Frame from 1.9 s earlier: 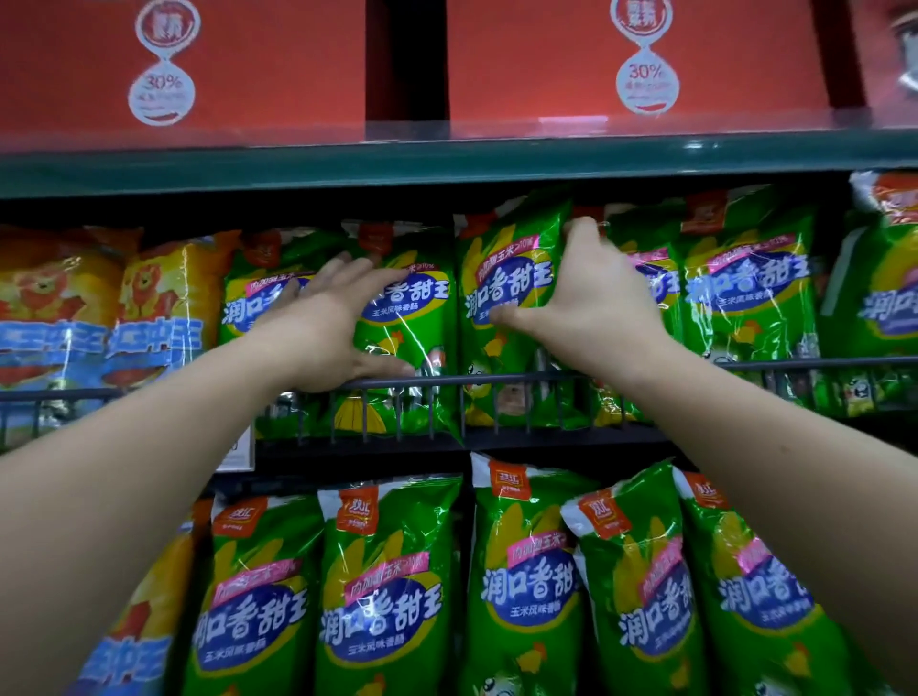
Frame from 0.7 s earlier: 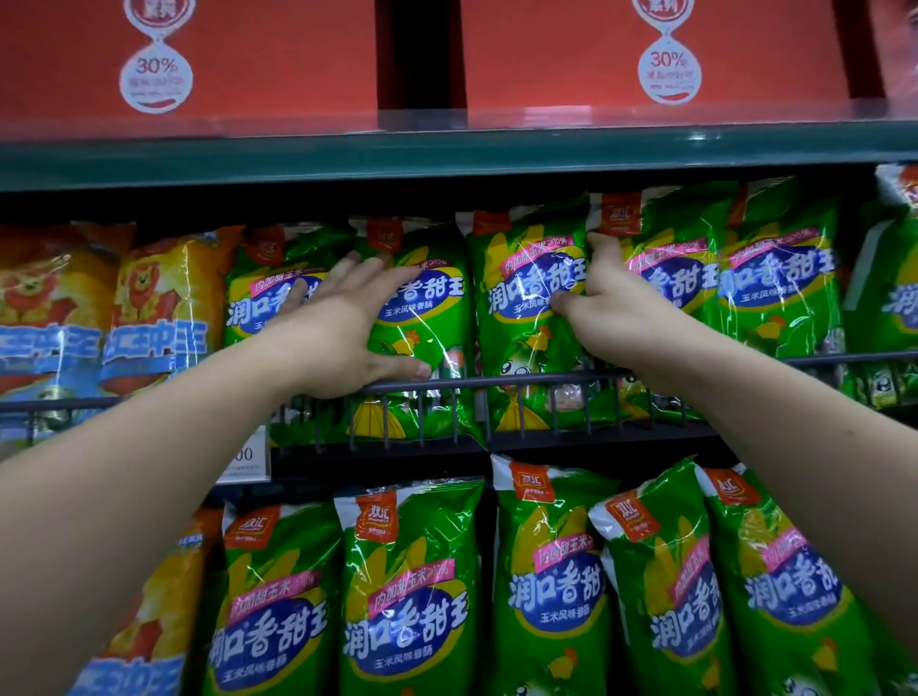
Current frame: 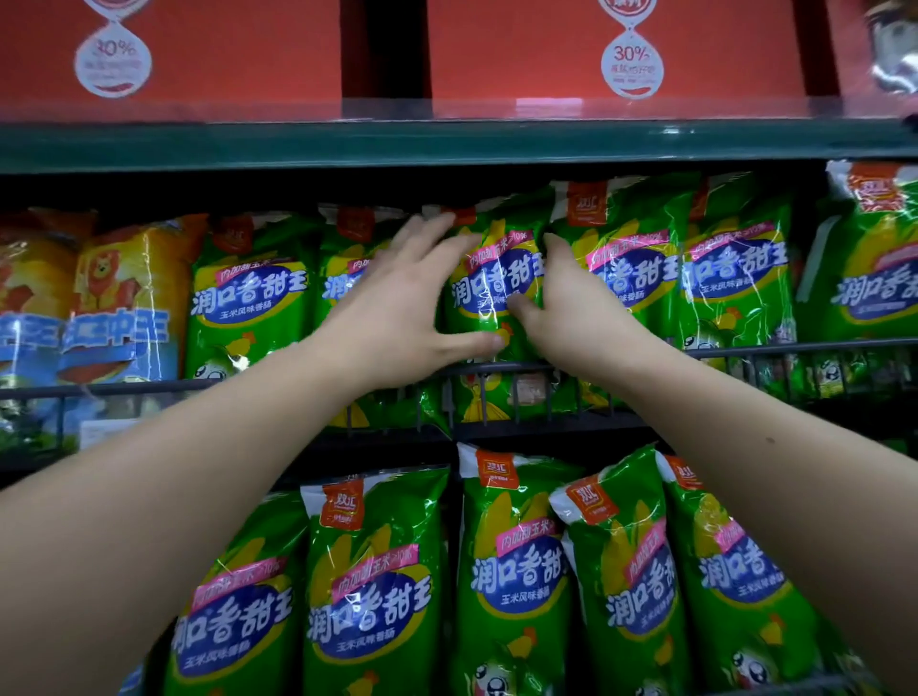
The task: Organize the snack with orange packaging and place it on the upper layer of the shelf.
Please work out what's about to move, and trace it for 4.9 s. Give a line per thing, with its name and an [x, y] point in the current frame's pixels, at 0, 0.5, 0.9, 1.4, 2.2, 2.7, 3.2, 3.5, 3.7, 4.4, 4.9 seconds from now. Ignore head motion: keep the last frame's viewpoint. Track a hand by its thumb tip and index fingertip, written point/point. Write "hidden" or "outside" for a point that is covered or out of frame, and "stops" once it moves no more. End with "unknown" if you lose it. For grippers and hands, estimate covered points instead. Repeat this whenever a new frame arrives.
left hand: [505, 341]/[480, 226] [544, 338]/[540, 237] [535, 337]/[537, 241] [552, 337]/[536, 242] [563, 341]/[525, 231] [546, 339]/[527, 229] [572, 322]/[528, 230] [574, 327]/[529, 226] [605, 325]/[560, 214] [652, 325]/[630, 246] [648, 333]/[637, 256]
right hand: [510, 290]/[547, 225] [515, 294]/[547, 251] [539, 300]/[537, 288] [608, 269]/[610, 250] [635, 275]/[671, 242] [640, 248]/[654, 248] [626, 280]/[656, 290] [621, 280]/[669, 271] [635, 276]/[684, 246] [654, 310]/[654, 234] [672, 318]/[674, 255]

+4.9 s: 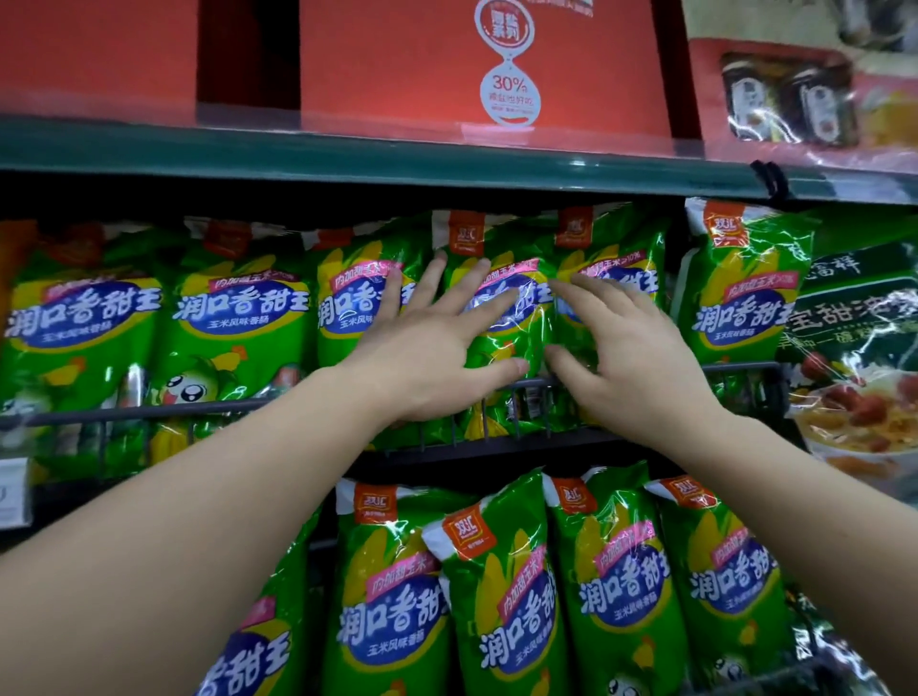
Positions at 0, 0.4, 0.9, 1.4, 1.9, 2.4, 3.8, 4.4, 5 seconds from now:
left hand: [525, 359]/[519, 281] [528, 356]/[516, 282] [550, 333]/[506, 278] [584, 356]/[561, 253] [544, 341]/[534, 236] [535, 347]/[529, 235] [546, 320]/[542, 237] [548, 323]/[521, 234] [541, 300]/[518, 235]
right hand: [548, 344]/[555, 281] [650, 348]/[675, 281] [637, 330]/[659, 292] [609, 307]/[648, 286] [597, 302]/[617, 258] [611, 292]/[632, 258] [622, 290]/[636, 279] [640, 272]/[649, 265] [614, 293]/[637, 284]

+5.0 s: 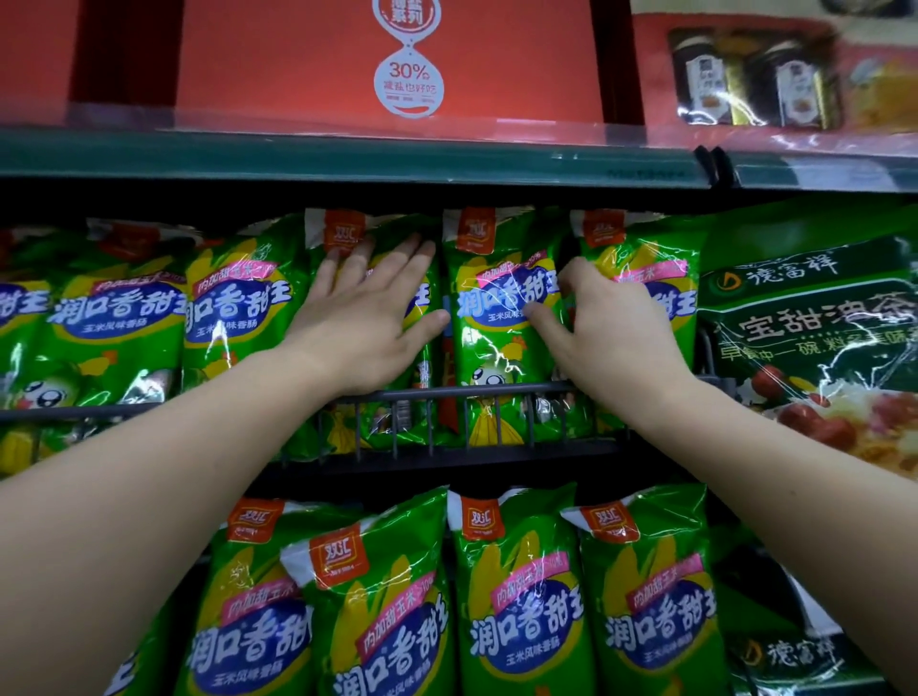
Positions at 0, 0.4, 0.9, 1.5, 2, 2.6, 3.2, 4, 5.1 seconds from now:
green corn sausage bag: [643, 316] [639, 316] [632, 319] [619, 326] [621, 326] [626, 326] stops
green corn sausage bag: [248, 639] [248, 639] [248, 639] [248, 639] [248, 639] [248, 639] [248, 639] [276, 631] [255, 626]
green corn sausage bag: [384, 643] [384, 643] [384, 643] [384, 643] [384, 643] [384, 643] [384, 643] [386, 656] [391, 620]
left hand: [445, 304]/[429, 234] [536, 319]/[518, 222] [591, 352]/[552, 251] [566, 350]/[541, 243] [572, 355]/[550, 252] [564, 366]/[533, 279] [433, 691]/[419, 568] outside/[271, 557] [296, 665]/[237, 543]
right hand: [526, 296]/[561, 287] [581, 299]/[597, 256] [577, 330]/[595, 244] [558, 331]/[566, 247] [576, 334]/[566, 251] [592, 341]/[581, 270] [574, 578]/[568, 496] outside/[387, 568] [317, 629]/[382, 527]

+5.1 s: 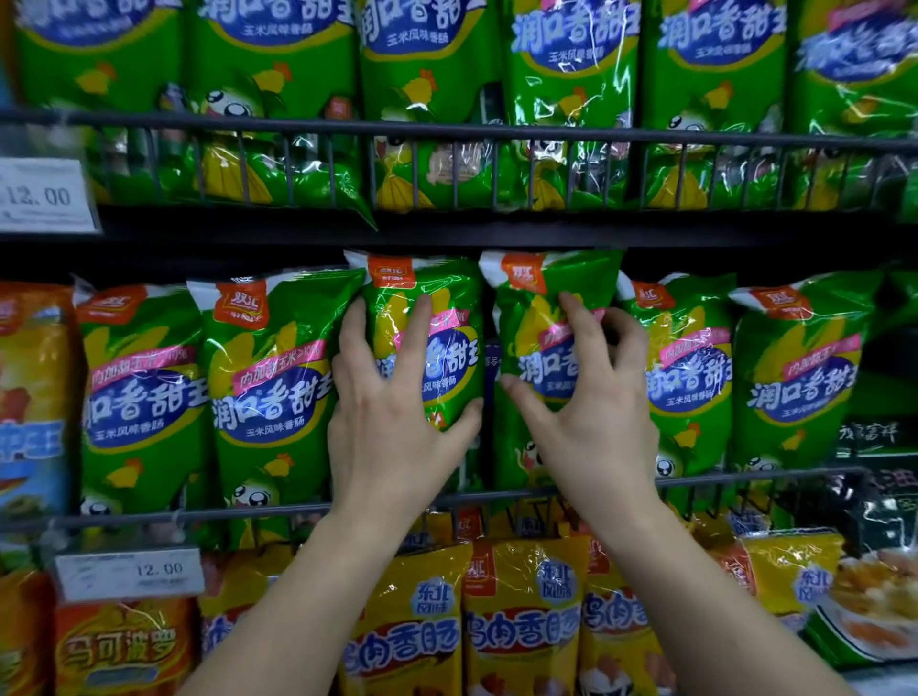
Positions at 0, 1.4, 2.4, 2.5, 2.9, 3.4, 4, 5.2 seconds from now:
green corn sausage bag: [425, 376] [420, 375] [427, 392] [434, 395] stops
green corn sausage bag: [800, 385] [800, 385] [800, 385] [800, 385] [800, 385] [796, 382] [766, 370] [768, 381]
left hand: [480, 399]/[423, 296] [493, 405]/[441, 303] [496, 457]/[450, 346] [507, 467]/[459, 359] [624, 482]/[587, 383] [708, 452]/[657, 372] [706, 444]/[666, 354] [698, 449]/[655, 358]
right hand: [504, 370]/[566, 289] [497, 410]/[506, 314] [509, 432]/[525, 337] [534, 451]/[549, 356] [792, 461]/[829, 392] [752, 432]/[805, 341] [733, 402]/[776, 315] [762, 450]/[805, 363]

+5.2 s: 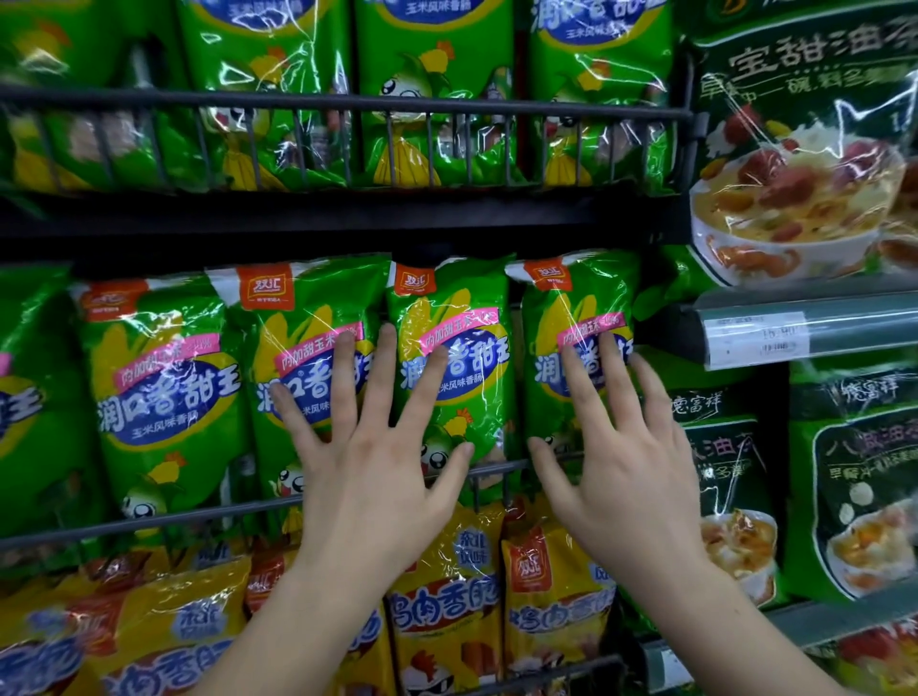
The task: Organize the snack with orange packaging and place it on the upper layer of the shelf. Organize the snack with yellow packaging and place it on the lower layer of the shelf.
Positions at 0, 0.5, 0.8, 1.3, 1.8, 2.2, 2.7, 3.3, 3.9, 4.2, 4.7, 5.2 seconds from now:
left hand: [470, 440]/[433, 347] [384, 443]/[320, 363] unknown
right hand: [535, 436]/[576, 344] [517, 429]/[552, 353] unknown

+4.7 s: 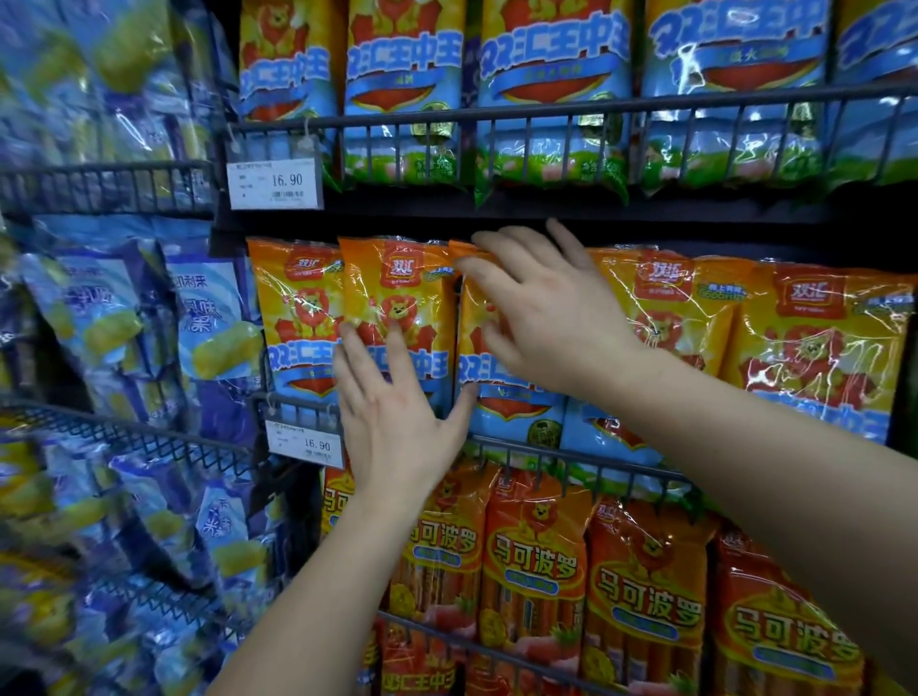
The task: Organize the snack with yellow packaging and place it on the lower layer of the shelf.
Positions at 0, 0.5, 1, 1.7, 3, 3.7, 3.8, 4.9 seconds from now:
orange and blue lion sausage bag: [512, 359] [522, 360] [522, 357] [501, 351] [494, 352] [494, 352] [494, 352] hidden
left hand: [474, 377]/[384, 321] [482, 377]/[390, 313] [466, 387]/[390, 317] [597, 412]/[519, 342] [706, 405]/[696, 318] [690, 423]/[684, 329] [679, 424]/[676, 332] [723, 440]/[690, 352]
right hand: [490, 319]/[469, 262] [437, 331]/[423, 280] [452, 355]/[429, 292] [641, 381]/[606, 325] [769, 457]/[760, 325] [761, 456]/[763, 334] [757, 463]/[761, 347] [761, 460]/[764, 360]

